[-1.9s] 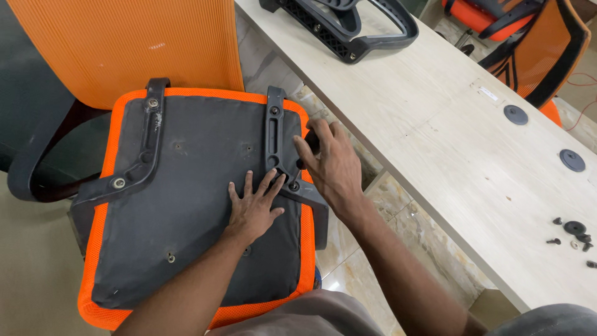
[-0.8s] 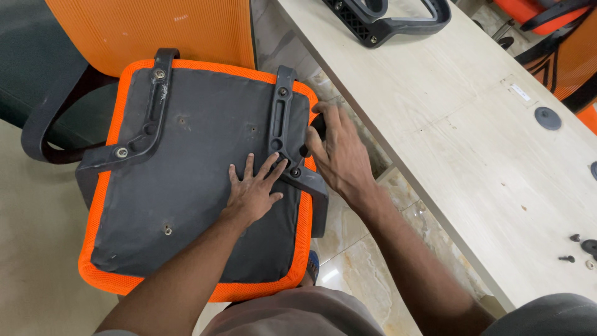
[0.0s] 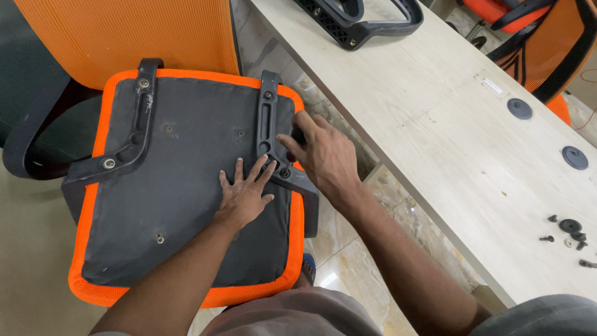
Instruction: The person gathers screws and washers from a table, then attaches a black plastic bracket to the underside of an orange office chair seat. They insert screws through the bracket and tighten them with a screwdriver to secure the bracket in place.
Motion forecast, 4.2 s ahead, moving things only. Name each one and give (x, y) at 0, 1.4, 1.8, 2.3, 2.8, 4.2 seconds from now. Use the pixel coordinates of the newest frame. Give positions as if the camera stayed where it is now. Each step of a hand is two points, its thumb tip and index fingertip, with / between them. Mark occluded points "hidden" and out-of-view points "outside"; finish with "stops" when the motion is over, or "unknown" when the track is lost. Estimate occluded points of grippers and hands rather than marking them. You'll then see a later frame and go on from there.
right hand: (282, 138)/(299, 126) (275, 142)/(272, 117) (281, 133)/(285, 119) (275, 133)/(288, 125) (286, 123)/(299, 115) (282, 141)/(296, 121)

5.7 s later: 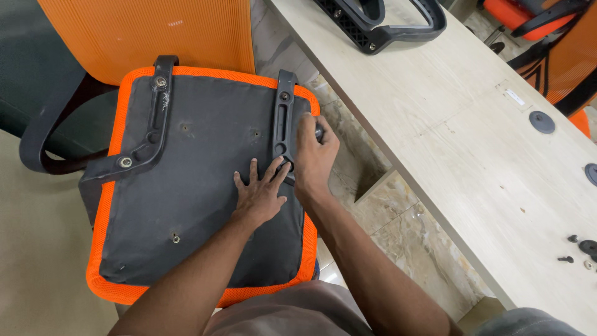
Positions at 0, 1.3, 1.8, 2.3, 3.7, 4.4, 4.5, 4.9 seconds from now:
black-handled screwdriver: (316, 137) (307, 153) stops
right hand: (309, 116)/(302, 134) (288, 107)/(294, 150) (297, 106)/(292, 140) (311, 94)/(302, 131) (280, 110)/(295, 147) (255, 152)/(291, 175) (267, 129)/(294, 160) (284, 118)/(288, 149)

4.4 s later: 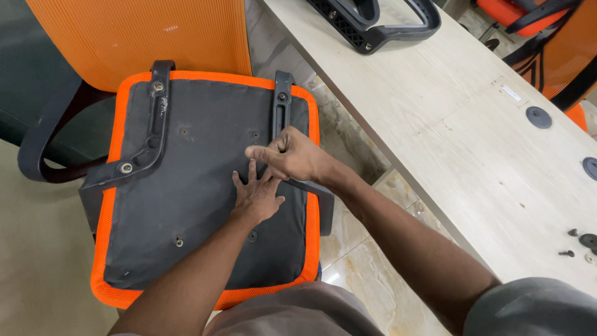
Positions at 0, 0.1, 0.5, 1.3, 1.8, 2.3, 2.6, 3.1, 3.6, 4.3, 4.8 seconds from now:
right hand: (251, 151)/(287, 173) (262, 129)/(290, 158) (278, 117)/(283, 148) (268, 127)/(270, 154) (278, 107)/(280, 145) (263, 124)/(291, 157) (299, 99)/(299, 140) (279, 113)/(300, 147) (296, 107)/(296, 140) (311, 91)/(306, 129) (290, 94)/(302, 133)

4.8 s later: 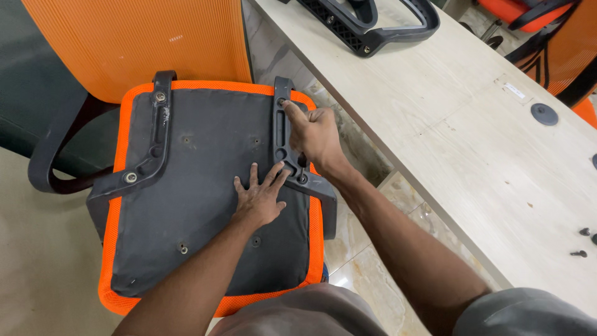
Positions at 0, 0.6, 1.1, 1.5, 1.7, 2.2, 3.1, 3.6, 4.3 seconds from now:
right hand: (287, 102)/(299, 140) (268, 134)/(289, 169) (288, 110)/(287, 147) (277, 115)/(290, 152) (298, 111)/(296, 148) (247, 159)/(276, 171) (247, 134)/(276, 164) (299, 98)/(298, 129) (273, 106)/(281, 142)

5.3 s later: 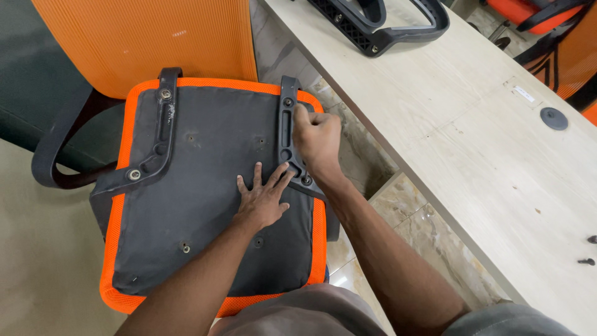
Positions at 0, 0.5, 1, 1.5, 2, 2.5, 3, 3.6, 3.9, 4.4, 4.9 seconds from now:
black-handled screwdriver: hidden hidden hidden (313, 156) (314, 156) hidden hidden (316, 153) (318, 155) (315, 154) (321, 144)
right hand: (300, 107)/(297, 138) (260, 138)/(282, 169) (290, 112)/(294, 145) (280, 120)/(296, 157) (308, 104)/(309, 136) (268, 142)/(295, 175) (293, 105)/(290, 140) (307, 103)/(310, 136) (330, 102)/(318, 131) (293, 113)/(299, 150) (300, 107)/(293, 145)

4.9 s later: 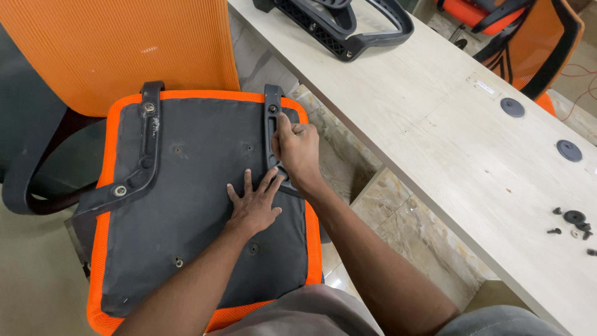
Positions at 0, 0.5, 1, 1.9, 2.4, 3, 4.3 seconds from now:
black-handled screwdriver: (306, 148) (312, 137) (352, 106) (285, 53) (283, 52) (276, 56) (251, 58)
left hand: (279, 210)/(280, 176) (281, 197)/(276, 178) (288, 168)/(272, 148) (272, 142)/(256, 113) (274, 143)/(258, 117) (274, 144)/(257, 118) (258, 99)/(261, 97)
right hand: (282, 114)/(279, 151) (293, 121)/(302, 126) (345, 71)/(350, 82) (286, 14)/(285, 30) (275, 23)/(277, 37) (267, 33)/(268, 45) (245, 37)/(227, 40)

